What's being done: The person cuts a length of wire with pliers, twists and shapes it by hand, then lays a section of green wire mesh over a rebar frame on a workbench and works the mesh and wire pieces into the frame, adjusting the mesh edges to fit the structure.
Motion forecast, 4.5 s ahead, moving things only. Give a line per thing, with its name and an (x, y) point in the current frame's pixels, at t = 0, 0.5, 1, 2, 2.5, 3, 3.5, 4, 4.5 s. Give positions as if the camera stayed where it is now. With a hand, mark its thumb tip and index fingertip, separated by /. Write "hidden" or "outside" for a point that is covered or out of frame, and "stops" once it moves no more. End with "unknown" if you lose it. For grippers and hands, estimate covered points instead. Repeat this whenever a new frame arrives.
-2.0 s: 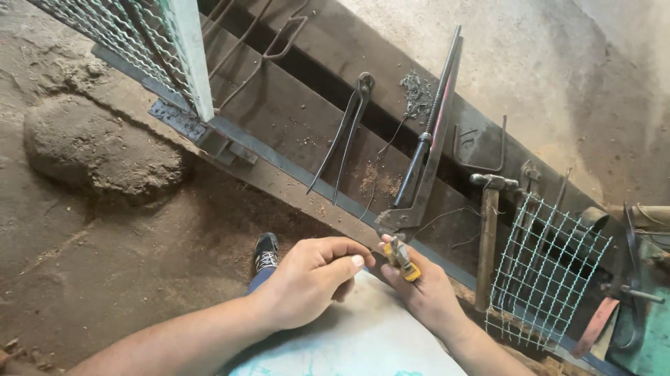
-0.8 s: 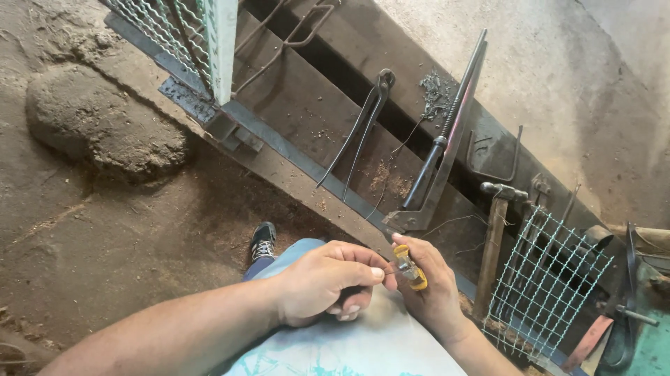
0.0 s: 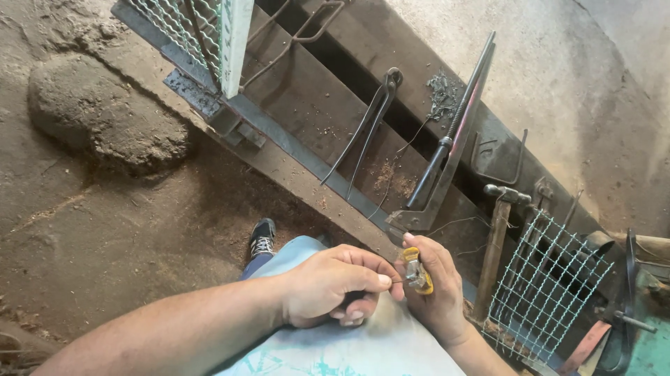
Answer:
yellow-handled pliers: (417, 272) (416, 286) (419, 288) (410, 282) (410, 283) (409, 283) (413, 282) (407, 271) (401, 264)
short piece of wire: (399, 282) (402, 297) (404, 302) hidden hidden hidden hidden hidden hidden
left hand: (388, 280)/(397, 300) (387, 298)/(397, 312) (396, 302)/(399, 315) (385, 275)/(397, 263) (381, 275)/(399, 260) (373, 273)/(397, 262) (377, 271)/(401, 256) (382, 280)/(386, 275) (374, 263)/(374, 261)
right hand: (401, 263)/(409, 238) (391, 292)/(406, 271) (396, 281)/(409, 280) (386, 288)/(382, 262) (380, 286)/(378, 275) (382, 281)/(380, 263) (386, 276)/(389, 274) (385, 272)/(387, 264) (377, 268)/(382, 243)

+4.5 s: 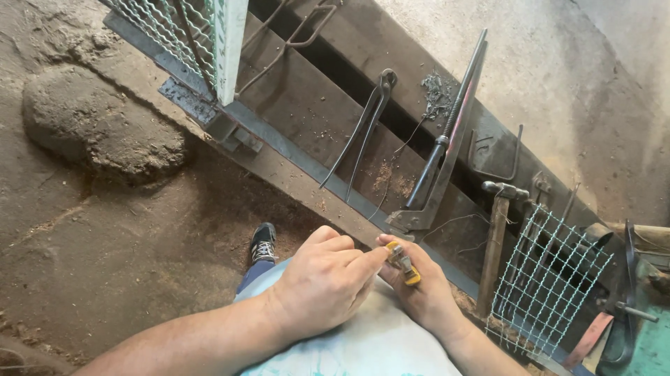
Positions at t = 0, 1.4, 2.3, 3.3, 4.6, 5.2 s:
yellow-handled pliers: (403, 263) (408, 268) (433, 259) (402, 268) (395, 263) (396, 258)
short piece of wire: hidden (395, 263) (378, 257) (378, 243) (367, 236) (369, 229)
left hand: (376, 263)/(376, 262) (384, 271)/(398, 277) (369, 253)/(384, 258) (355, 264)/(371, 245) (344, 252)/(360, 240) (349, 244)/(362, 236)
right hand: (379, 268)/(383, 242) (382, 272)/(383, 266) (411, 283)/(421, 261) (389, 291)/(382, 280) (382, 283)/(376, 267) (377, 274)/(378, 267)

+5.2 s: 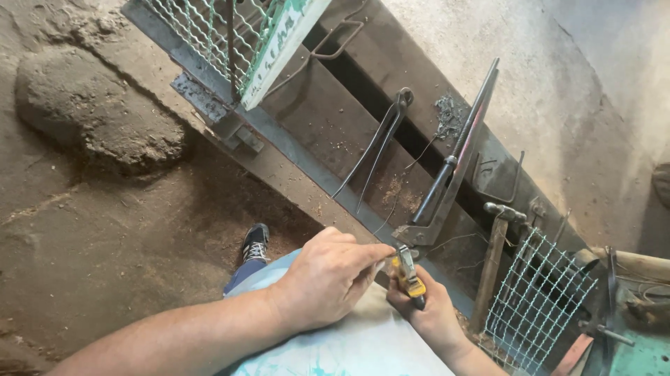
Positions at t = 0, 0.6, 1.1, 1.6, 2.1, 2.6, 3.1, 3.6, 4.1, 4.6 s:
yellow-handled pliers: (409, 276) (399, 266) (393, 268) (394, 271) (402, 277) (395, 286) (395, 269) (378, 264) (362, 269) (367, 172)
short piece of wire: (399, 250) (378, 238) (367, 241) (375, 246) (388, 260) (375, 272) (318, 272) (326, 266) hidden hidden
left hand: (379, 263)/(391, 256) (361, 253)/(368, 242) (354, 252)/(360, 243) (358, 261)/(366, 247) (373, 273)/(383, 260) (362, 282)/(374, 286) (310, 254)/(329, 272) (317, 279)/(326, 263) (282, 266)/(288, 251) (230, 283)/(238, 274)
right hand: (390, 291)/(391, 283) (385, 288)/(382, 273) (384, 290)/(382, 288) (374, 291)/(383, 286) (382, 291)/(388, 282) (375, 298)/(385, 281) (373, 285)/(381, 279) (352, 285)/(357, 278) (356, 298)/(365, 260) (355, 208)/(377, 175)

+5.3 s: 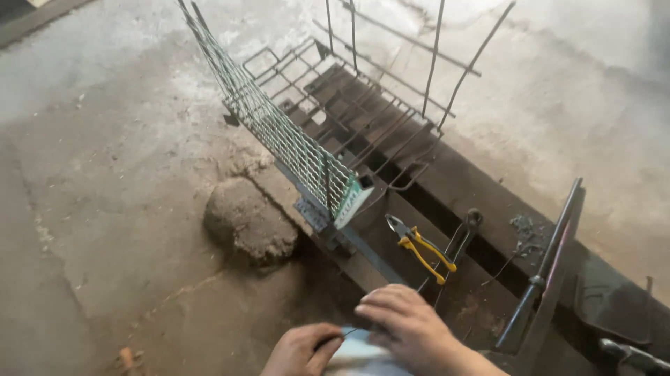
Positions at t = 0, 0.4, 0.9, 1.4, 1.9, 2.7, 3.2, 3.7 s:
short piece of wire: (350, 332) (301, 309) (248, 284) (161, 276) (123, 288) (154, 263) (128, 259) (151, 268)
left hand: (342, 342)/(344, 335) (365, 329)/(364, 327) (235, 287)/(245, 283) (139, 276)/(149, 284) (106, 286)/(114, 287) (127, 259)/(151, 259) (79, 260)/(96, 268) (122, 268)/(129, 274)
right hand: (361, 336)/(359, 311) (365, 329)/(373, 329) (253, 286)/(258, 290) (179, 280)/(181, 276) (137, 288)/(141, 294) (169, 266)/(168, 269) (148, 271)/(149, 270) (160, 277)/(168, 290)

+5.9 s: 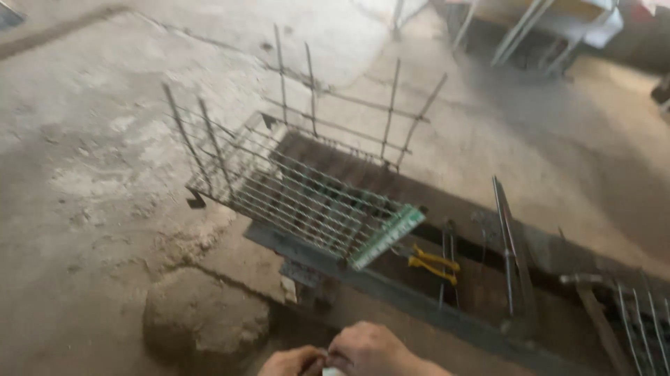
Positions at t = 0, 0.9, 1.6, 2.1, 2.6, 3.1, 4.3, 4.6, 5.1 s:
yellow-handled pliers: (424, 260) (421, 254) (482, 289) (478, 300) (470, 309) (468, 316) (445, 280) (419, 261) (412, 254)
short piece of wire: hidden (405, 319) (454, 294) (473, 287) (467, 299) (468, 305) (450, 301) (442, 309) (439, 314)
left hand: (325, 359)/(327, 356) (400, 318)/(409, 331) (447, 285)/(456, 299) (471, 287)/(481, 298) (466, 301)/(476, 314) (467, 309)/(477, 323) (446, 299)/(454, 306) (437, 308)/(441, 316) (435, 315)/(438, 319)
right hand: (329, 360)/(332, 355) (430, 265)/(428, 240) (478, 318)/(468, 321) (475, 326)/(462, 321) (472, 316)/(460, 313) (468, 327)/(453, 304) (446, 293)/(448, 300) (432, 277)/(432, 263) (423, 279)/(422, 257)

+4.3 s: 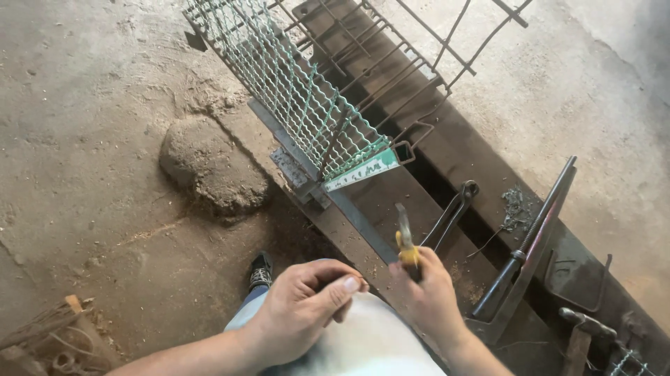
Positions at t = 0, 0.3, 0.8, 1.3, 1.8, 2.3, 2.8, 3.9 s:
yellow-handled pliers: (407, 249) (396, 214) (394, 202) (390, 216) stops
short piece of wire: (362, 284) (353, 286) (351, 287) (320, 292) (149, 223) (116, 192) hidden (322, 53)
left hand: (356, 281)/(365, 292) (345, 282)/(348, 293) (345, 286)/(347, 292) (319, 290)/(315, 286) (147, 228)/(143, 226) (95, 191)/(108, 189) (185, 170)/(193, 168) (197, 175)/(199, 180)
right hand: (393, 264)/(393, 272) (396, 238)/(408, 223) (387, 235)/(400, 211) (345, 275)/(336, 267) (145, 227)/(154, 228) (128, 206)/(125, 199) (271, 238)/(274, 235) (318, 68)/(314, 62)

